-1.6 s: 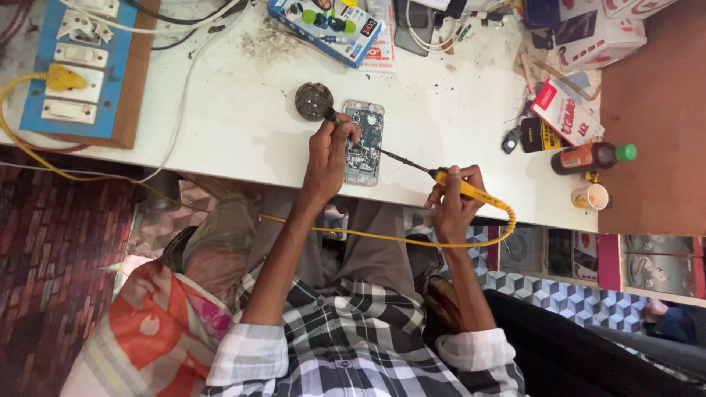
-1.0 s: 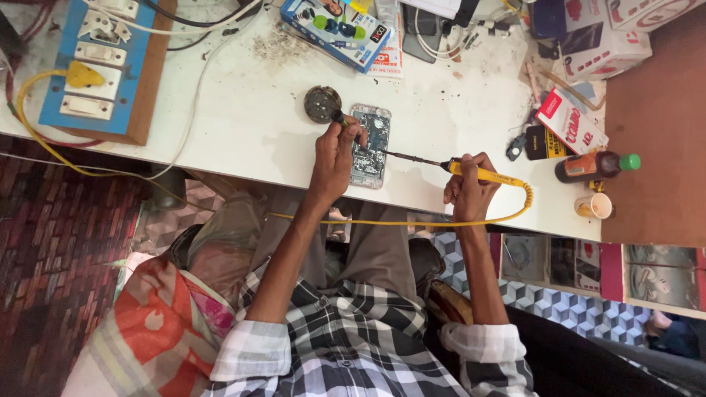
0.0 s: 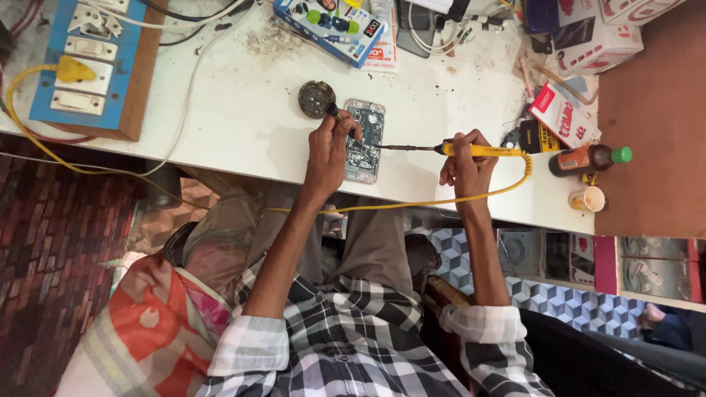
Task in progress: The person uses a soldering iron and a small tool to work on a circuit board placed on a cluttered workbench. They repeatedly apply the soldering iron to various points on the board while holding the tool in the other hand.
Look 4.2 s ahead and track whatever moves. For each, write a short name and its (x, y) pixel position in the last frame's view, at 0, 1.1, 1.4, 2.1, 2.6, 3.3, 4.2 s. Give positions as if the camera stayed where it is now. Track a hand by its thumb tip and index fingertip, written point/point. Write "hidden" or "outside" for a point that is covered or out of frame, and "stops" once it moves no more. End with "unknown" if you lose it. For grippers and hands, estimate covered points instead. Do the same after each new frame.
yellow soldering iron: (448, 149) (448, 135) (458, 159) (451, 165) (449, 165) (447, 155) (445, 151)
right hand: (459, 133)/(457, 155) (456, 119)/(457, 139) (477, 149)/(472, 163) (470, 154)/(463, 168) (464, 154)/(460, 172) (462, 142)/(457, 161) (459, 137)/(452, 156)

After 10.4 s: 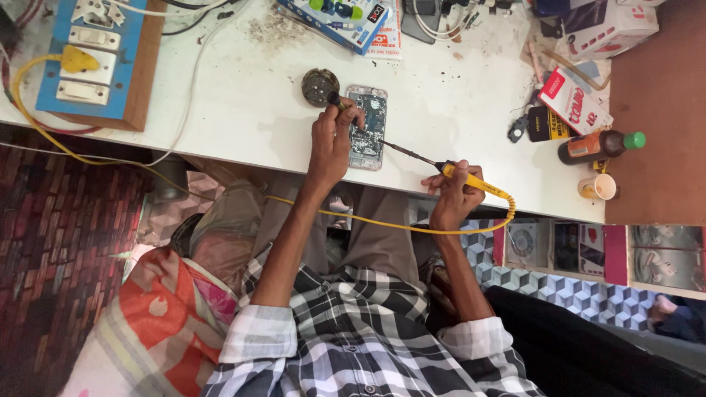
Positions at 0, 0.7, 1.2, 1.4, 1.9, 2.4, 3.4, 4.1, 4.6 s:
right hand: (465, 164)/(455, 173) (464, 161)/(455, 174) (471, 167)/(465, 183) (472, 168)/(464, 183) (469, 166)/(457, 179) (470, 167)/(457, 179) (459, 166)/(450, 176) stops

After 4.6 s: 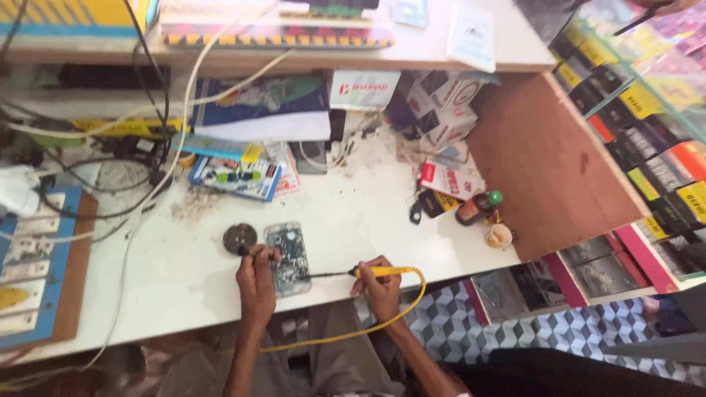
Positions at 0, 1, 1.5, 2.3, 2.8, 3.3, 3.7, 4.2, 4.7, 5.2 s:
yellow soldering iron: (360, 272) (378, 255) (372, 250) (361, 256) (359, 258) (358, 247) (347, 245) stops
right hand: (362, 265)/(362, 271) (381, 258)/(382, 253) (368, 249)/(370, 245) (369, 247)/(360, 257) (365, 251)/(359, 257) (363, 243)/(357, 244) (353, 242)/(346, 243) (349, 244)/(345, 248) stops

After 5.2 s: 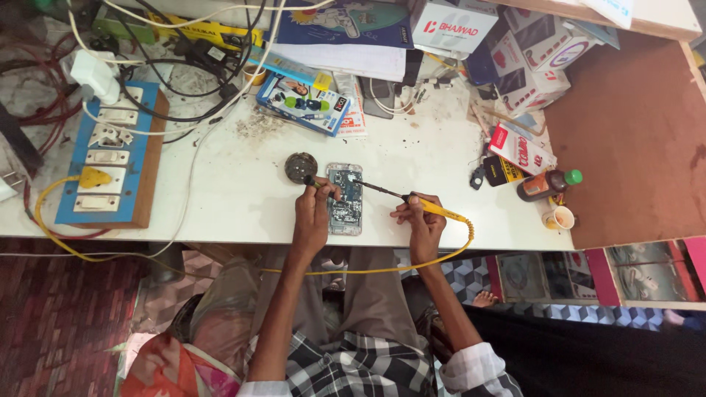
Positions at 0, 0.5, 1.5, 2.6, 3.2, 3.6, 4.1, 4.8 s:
right hand: (416, 199)/(412, 198) (414, 200)/(409, 198) (422, 193)/(427, 190) (424, 192)/(421, 201) (418, 196)/(409, 198) stops

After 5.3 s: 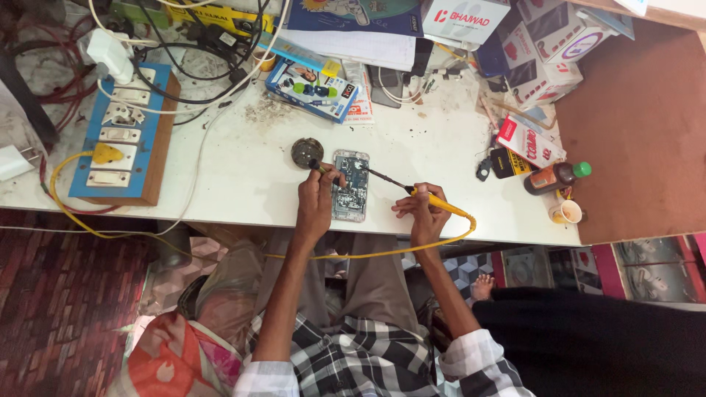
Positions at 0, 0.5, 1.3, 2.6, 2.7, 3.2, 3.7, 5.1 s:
yellow soldering iron: (417, 193) (414, 194) (412, 195) (416, 193) (413, 193) (413, 194) (414, 192) (441, 192)
small green and black screwdriver: (327, 173) (313, 163) (310, 162) (323, 164) (323, 164) (323, 164) (322, 164) (319, 169)
left hand: (331, 169)/(337, 176) (310, 157)/(322, 160) (309, 155)/(321, 158) (326, 162)/(336, 163) (327, 161)/(337, 163) (326, 161)/(336, 163) (326, 163)/(336, 166) (323, 166)/(334, 170)
right hand: (424, 187)/(416, 186) (418, 189)/(414, 190) (419, 189)/(413, 193) (425, 187)/(417, 187) (419, 187)/(412, 189) (417, 187)/(411, 188) (419, 186)/(413, 187) (446, 187)/(442, 184)

